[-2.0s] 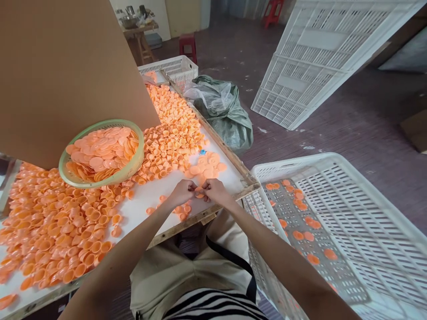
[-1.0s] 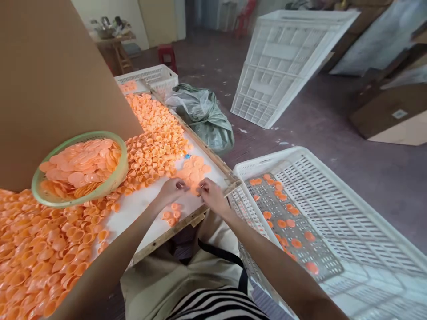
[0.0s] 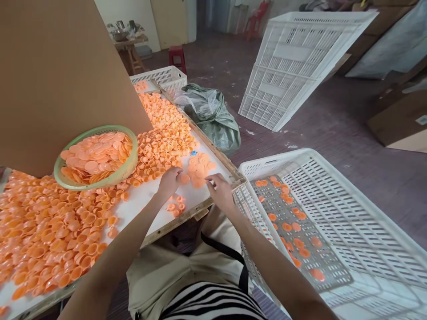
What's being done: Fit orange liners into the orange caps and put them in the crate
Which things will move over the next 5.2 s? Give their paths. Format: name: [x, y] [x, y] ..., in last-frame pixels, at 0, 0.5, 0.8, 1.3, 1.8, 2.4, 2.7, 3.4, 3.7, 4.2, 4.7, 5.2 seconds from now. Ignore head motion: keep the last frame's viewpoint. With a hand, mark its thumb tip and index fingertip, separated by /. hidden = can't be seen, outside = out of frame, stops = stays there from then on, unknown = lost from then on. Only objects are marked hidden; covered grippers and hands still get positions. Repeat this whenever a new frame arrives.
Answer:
orange liner disc: [197, 181] [185, 176] [187, 193] [187, 190] [187, 188] [188, 190] [187, 189] hidden hidden hidden hidden hidden
orange liner disc: hidden hidden hidden hidden hidden hidden hidden hidden [199, 200] [192, 196] [191, 196] [191, 192]
left hand: [180, 174]/[184, 172] [180, 200]/[182, 197] [181, 196]/[188, 194] [189, 193]/[185, 193] [187, 190]/[184, 192] [187, 193]/[185, 192] [188, 190]/[186, 192] [180, 184]/[184, 184] [194, 201]/[200, 198] [186, 197]/[192, 196] [190, 197]/[191, 198] [188, 193]/[189, 196]
right hand: [208, 182]/[204, 180] [191, 177]/[189, 176] [189, 190]/[189, 191] stops

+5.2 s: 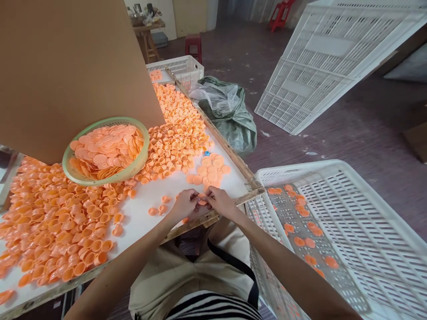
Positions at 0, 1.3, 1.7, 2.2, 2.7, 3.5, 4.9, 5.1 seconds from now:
orange liner disc: [202, 197] [276, 199] hidden hidden hidden hidden hidden hidden
orange liner disc: hidden hidden hidden [200, 202] [194, 201] [193, 198] stops
left hand: [200, 198]/[200, 201] [197, 184]/[197, 178] [194, 186]/[192, 185] [177, 204]/[179, 198] [188, 201]/[195, 200] [192, 200]/[191, 198] stops
right hand: [203, 198]/[207, 198] [278, 200]/[279, 201] [287, 218]/[287, 217] [200, 202]/[198, 203] [196, 200]/[196, 200] [197, 199]/[197, 200] [193, 201]/[198, 200] [192, 200]/[197, 201]

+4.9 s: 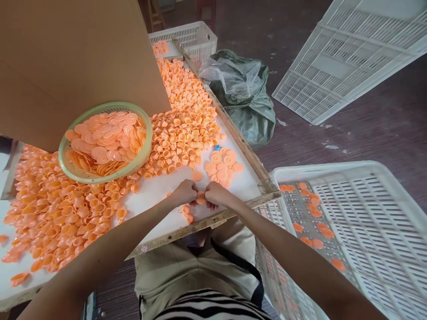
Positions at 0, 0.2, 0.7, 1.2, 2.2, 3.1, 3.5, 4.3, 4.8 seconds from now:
orange liner disc: [201, 194] [200, 195] [308, 212] hidden hidden hidden hidden hidden hidden
orange liner disc: hidden hidden hidden hidden [197, 205] [196, 200] [197, 198] [197, 196] [251, 188]
left hand: [200, 199]/[197, 195] [200, 199]/[196, 196] [198, 180]/[196, 173] [197, 187]/[194, 181] [191, 210]/[197, 206] [197, 204]/[194, 204] [196, 201]/[193, 202] [197, 200]/[193, 199] [186, 204]/[185, 197]
right hand: [199, 201]/[204, 201] [199, 200]/[204, 202] [309, 217]/[306, 221] [290, 217]/[287, 214] [200, 201]/[199, 202] [200, 200]/[202, 201] [200, 198]/[202, 200] [197, 202]/[200, 207] [255, 195]/[252, 202]

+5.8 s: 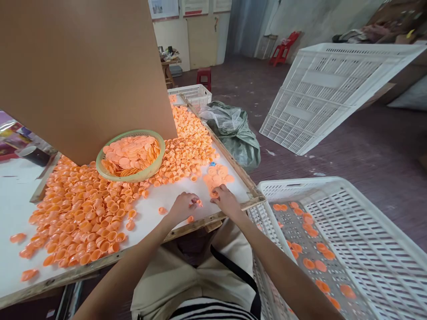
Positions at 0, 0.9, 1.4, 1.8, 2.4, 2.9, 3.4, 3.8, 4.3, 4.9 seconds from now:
orange liner disc: [215, 194] [206, 201] [206, 200] [206, 200] [206, 201] [283, 200] hidden hidden hidden hidden
orange plastic cap: [199, 203] [203, 204] [206, 205] [206, 205] [206, 206] [282, 207] hidden hidden hidden hidden
left hand: [196, 204]/[200, 202] [205, 205]/[203, 203] [206, 203]/[202, 203] [203, 204]/[202, 202] [204, 204]/[202, 203] [204, 197]/[202, 193] [206, 186]/[207, 189] [199, 198]/[202, 200] [194, 211]/[200, 208] [198, 205]/[197, 206]
right hand: [213, 198]/[212, 194] [209, 203]/[208, 203] [207, 202]/[209, 203] [208, 203]/[210, 203] [209, 203]/[208, 202] [283, 201]/[284, 201] [290, 230]/[289, 229] [208, 199]/[208, 199] [201, 206]/[201, 206] [201, 203]/[202, 204]

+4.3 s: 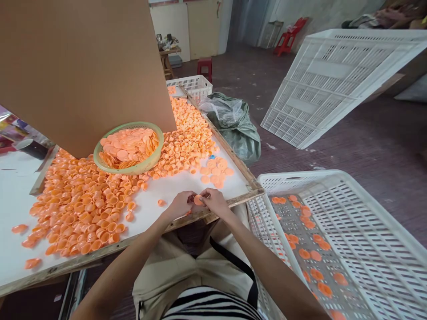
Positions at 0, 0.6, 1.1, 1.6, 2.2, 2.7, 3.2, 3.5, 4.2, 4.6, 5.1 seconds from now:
orange liner disc: [198, 200] [197, 196] [197, 195] [198, 194] [197, 194] [288, 207] hidden hidden hidden hidden hidden
left hand: [192, 203]/[199, 200] [197, 197]/[196, 199] [196, 198]/[196, 197] [194, 197]/[194, 197] [195, 198]/[195, 195] [191, 176]/[192, 172] [191, 189]/[193, 194] [186, 193]/[187, 194] [193, 186]/[195, 193] [197, 189]/[194, 193] [200, 187]/[195, 189]
right hand: [200, 198]/[200, 198] [200, 196]/[201, 197] [199, 196]/[201, 196] [199, 196]/[201, 195] [198, 195]/[200, 195] [291, 208]/[292, 210] [224, 186]/[221, 184] [203, 184]/[202, 179] [198, 190]/[198, 190] stops

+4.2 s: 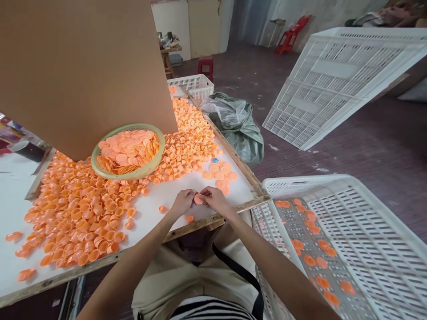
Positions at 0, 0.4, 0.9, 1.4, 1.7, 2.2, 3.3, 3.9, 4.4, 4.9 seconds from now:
orange liner disc: [198, 199] [198, 193] [199, 193] [199, 194] [199, 195] [299, 201] hidden hidden hidden hidden
orange liner disc: hidden hidden hidden hidden hidden hidden [216, 193] [193, 194] stops
orange plastic cap: [198, 199] [199, 199] [200, 197] [199, 199] [199, 200] [298, 207] hidden hidden hidden hidden
left hand: [196, 192]/[198, 200] [200, 196]/[197, 199] [204, 193]/[199, 196] [203, 195]/[198, 194] [200, 196]/[198, 195] [166, 205]/[167, 199] [191, 215]/[192, 210] [194, 195]/[191, 197] stops
right hand: [201, 196]/[202, 196] [201, 193]/[203, 194] [201, 194]/[203, 194] [199, 199]/[201, 193] [197, 196]/[200, 194] [300, 203]/[303, 202] [215, 191]/[216, 188] [196, 195]/[196, 196] stops

